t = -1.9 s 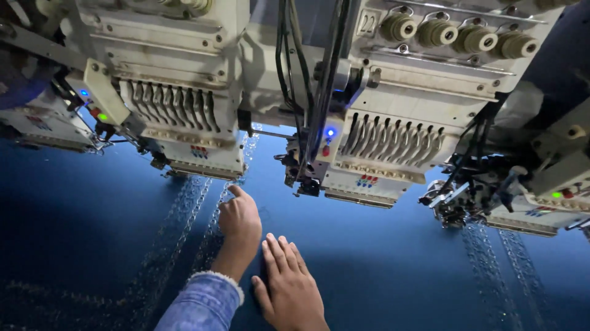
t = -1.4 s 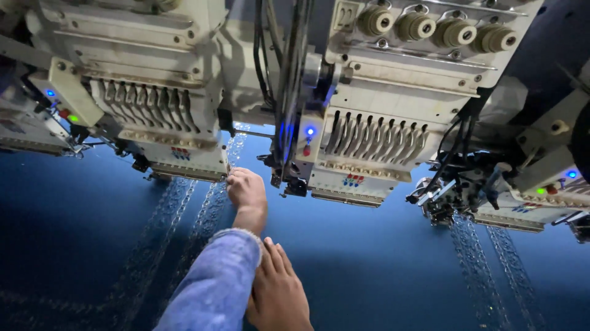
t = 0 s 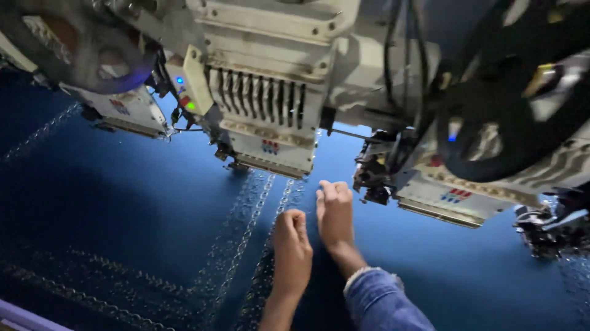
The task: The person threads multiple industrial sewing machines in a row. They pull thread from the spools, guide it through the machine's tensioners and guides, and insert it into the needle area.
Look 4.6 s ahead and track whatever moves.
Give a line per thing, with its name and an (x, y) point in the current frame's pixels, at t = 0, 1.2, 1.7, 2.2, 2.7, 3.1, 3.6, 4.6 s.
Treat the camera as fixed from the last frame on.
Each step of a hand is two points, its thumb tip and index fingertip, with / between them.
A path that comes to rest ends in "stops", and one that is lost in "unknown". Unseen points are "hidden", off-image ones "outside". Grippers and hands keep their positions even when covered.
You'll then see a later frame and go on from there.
thin thread: (295, 213) (308, 184) (313, 195) (312, 204) (309, 215) (303, 225) (280, 213) hidden
left hand: (301, 219)/(304, 220) (312, 200)/(308, 200) (313, 199)/(310, 201) (315, 201)/(311, 205) (303, 215)/(309, 213) (296, 210)/(302, 216) (284, 223)/(284, 222) (299, 177)/(292, 180)
right hand: (321, 193)/(320, 183) (321, 216)/(309, 186) (319, 200)/(313, 195) (327, 211)/(312, 201) (316, 225)/(308, 217) (309, 234)/(304, 230) (308, 238)/(303, 237) (309, 249)/(301, 237)

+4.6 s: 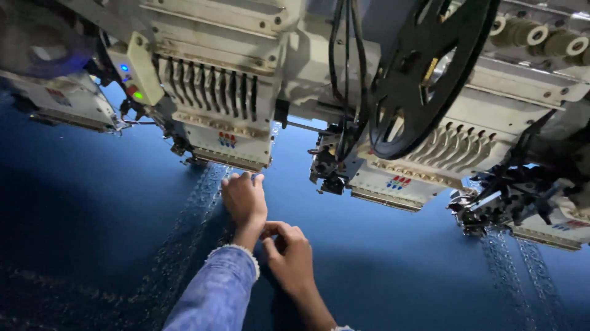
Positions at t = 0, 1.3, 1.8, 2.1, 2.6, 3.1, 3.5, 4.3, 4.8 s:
left hand: (260, 174)/(254, 177) (246, 205)/(249, 211) (246, 205)/(248, 212) (243, 207)/(246, 216) (243, 208)/(248, 216) (242, 207)/(248, 216) (240, 206)/(244, 215) (247, 210)/(248, 216) (253, 217)/(260, 213)
right hand: (269, 243)/(261, 231) (279, 166)/(280, 157) (272, 156)/(281, 161) (281, 151)/(282, 160) (285, 151)/(289, 146) (296, 157)/(288, 147) (286, 148)/(283, 152) (280, 187)/(272, 187) (274, 215)/(270, 212)

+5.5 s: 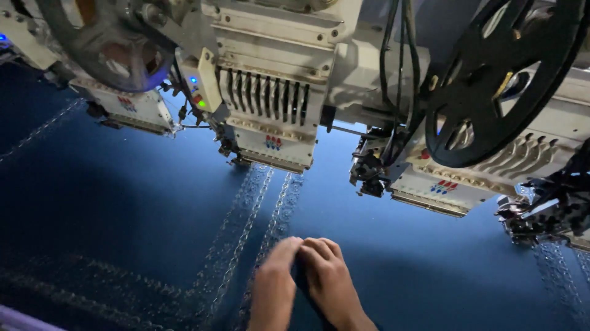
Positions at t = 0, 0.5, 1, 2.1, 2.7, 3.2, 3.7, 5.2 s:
left hand: (279, 271)/(297, 240) (349, 292)/(331, 252) (346, 281)/(326, 241) (317, 285)/(301, 249) (270, 246)/(272, 247) (270, 261)/(264, 266) (247, 269)/(251, 278) outside
right hand: (308, 261)/(296, 248) (357, 273)/(349, 247) (381, 274)/(383, 242) (371, 286)/(365, 258) (335, 288)/(332, 269) (281, 245)/(278, 243) (288, 262)/(282, 261) outside

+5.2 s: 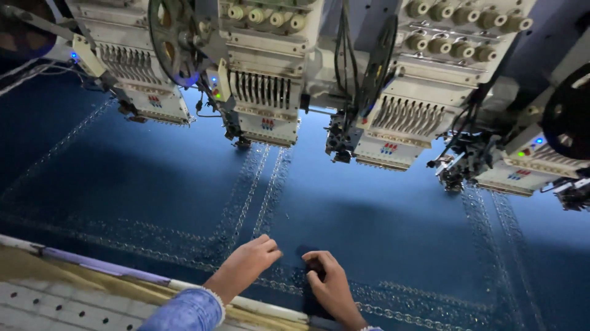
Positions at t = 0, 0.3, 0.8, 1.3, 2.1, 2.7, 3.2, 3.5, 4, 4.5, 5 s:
left hand: (259, 257)/(278, 253) (274, 256)/(278, 255) (278, 264)/(278, 261) (263, 233)/(257, 241) (265, 250)/(275, 247) (275, 218)/(279, 219) (255, 242)/(254, 237) (261, 238)/(260, 235) (278, 211)/(274, 206) (280, 204)/(275, 192) (277, 199)/(282, 200)
right hand: (314, 272)/(303, 260) (319, 277)/(307, 264) (322, 284)/(306, 268) (320, 284)/(305, 275) (306, 308)/(299, 280) (305, 308)/(297, 280) (308, 304)/(301, 281) (305, 308)/(298, 283) (303, 308)/(299, 283) (304, 308)/(300, 281) (298, 303)/(299, 282)

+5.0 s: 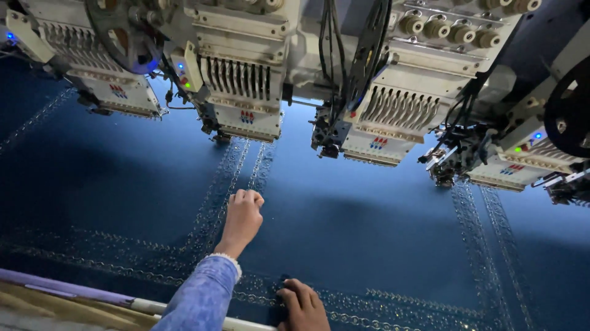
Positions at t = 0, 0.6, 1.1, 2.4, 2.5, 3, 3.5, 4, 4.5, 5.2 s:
left hand: (256, 201)/(261, 203) (250, 218)/(255, 222) (252, 213)/(257, 210) (249, 212)/(256, 206) (250, 213)/(257, 207) (247, 215)/(255, 206) (247, 225)/(256, 216) (269, 183)/(266, 172) (263, 176)/(264, 174) (248, 168)/(248, 177)
right hand: (279, 315)/(280, 292) (281, 316)/(281, 293) (275, 316)/(281, 293) (278, 226)/(275, 220) (278, 214)/(275, 209) (280, 158)/(278, 147) (281, 165)/(282, 166) (286, 203)/(272, 202) (284, 205)/(272, 204) (264, 180)/(259, 162)

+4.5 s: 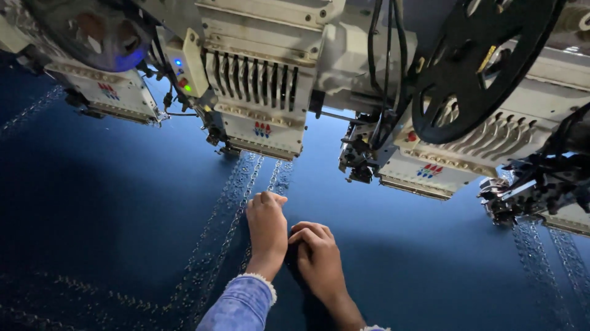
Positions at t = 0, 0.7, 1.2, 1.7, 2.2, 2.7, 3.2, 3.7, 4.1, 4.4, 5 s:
left hand: (279, 204)/(281, 202) (262, 196)/(261, 206) (262, 210)/(268, 220) (263, 304)/(275, 321) (244, 312)/(245, 305) (249, 307)/(250, 304) (191, 316)/(194, 308) outside outside outside outside
right hand: (306, 247)/(291, 245) (281, 210)/(275, 187) (275, 251)/(266, 225) outside outside outside outside outside outside outside outside

